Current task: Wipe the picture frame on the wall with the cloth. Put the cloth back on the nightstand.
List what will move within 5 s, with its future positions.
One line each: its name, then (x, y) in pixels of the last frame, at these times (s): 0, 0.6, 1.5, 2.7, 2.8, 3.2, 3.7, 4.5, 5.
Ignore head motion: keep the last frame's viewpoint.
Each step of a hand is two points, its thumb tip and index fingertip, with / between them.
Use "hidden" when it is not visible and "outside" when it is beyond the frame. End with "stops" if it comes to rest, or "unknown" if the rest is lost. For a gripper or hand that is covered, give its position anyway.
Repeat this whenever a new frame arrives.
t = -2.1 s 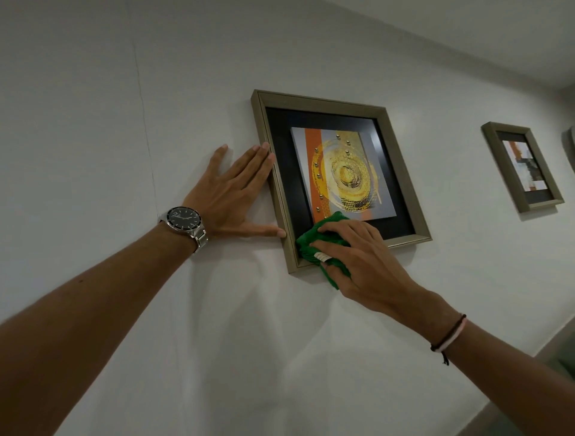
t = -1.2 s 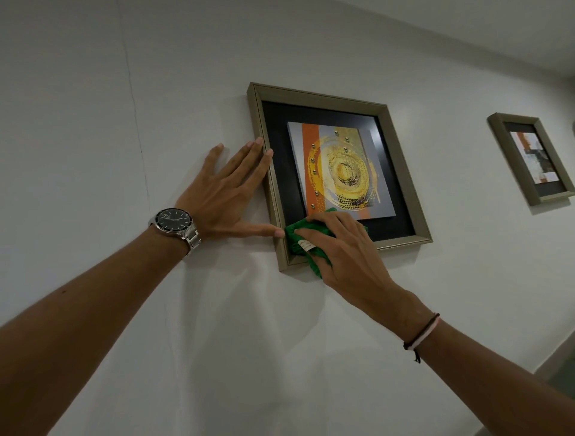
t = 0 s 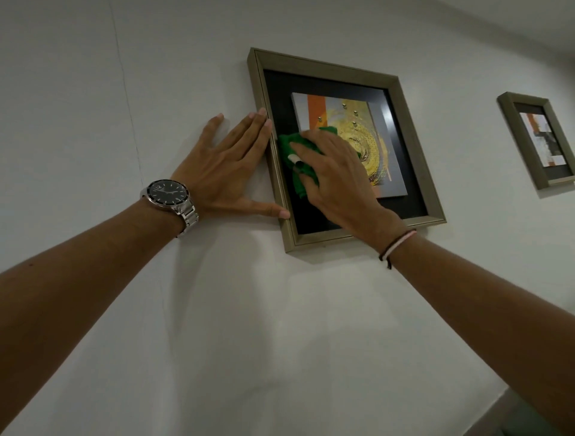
green cloth: (304, 157) (328, 220) (327, 206) (334, 229) (335, 229) (356, 216) (297, 189) outside hidden
left hand: (284, 210)/(265, 117) (286, 210)/(265, 119) (285, 211)/(266, 118) (285, 211)/(266, 119) (285, 211)/(266, 121) (289, 173)/(265, 115) (260, 199)/(261, 197) outside unknown
right hand: (304, 176)/(300, 149) (326, 240)/(316, 210) (323, 224)/(316, 200) (318, 244)/(314, 214) (320, 244)/(314, 214) (363, 198)/(357, 181) (332, 179)/(315, 160) outside unknown

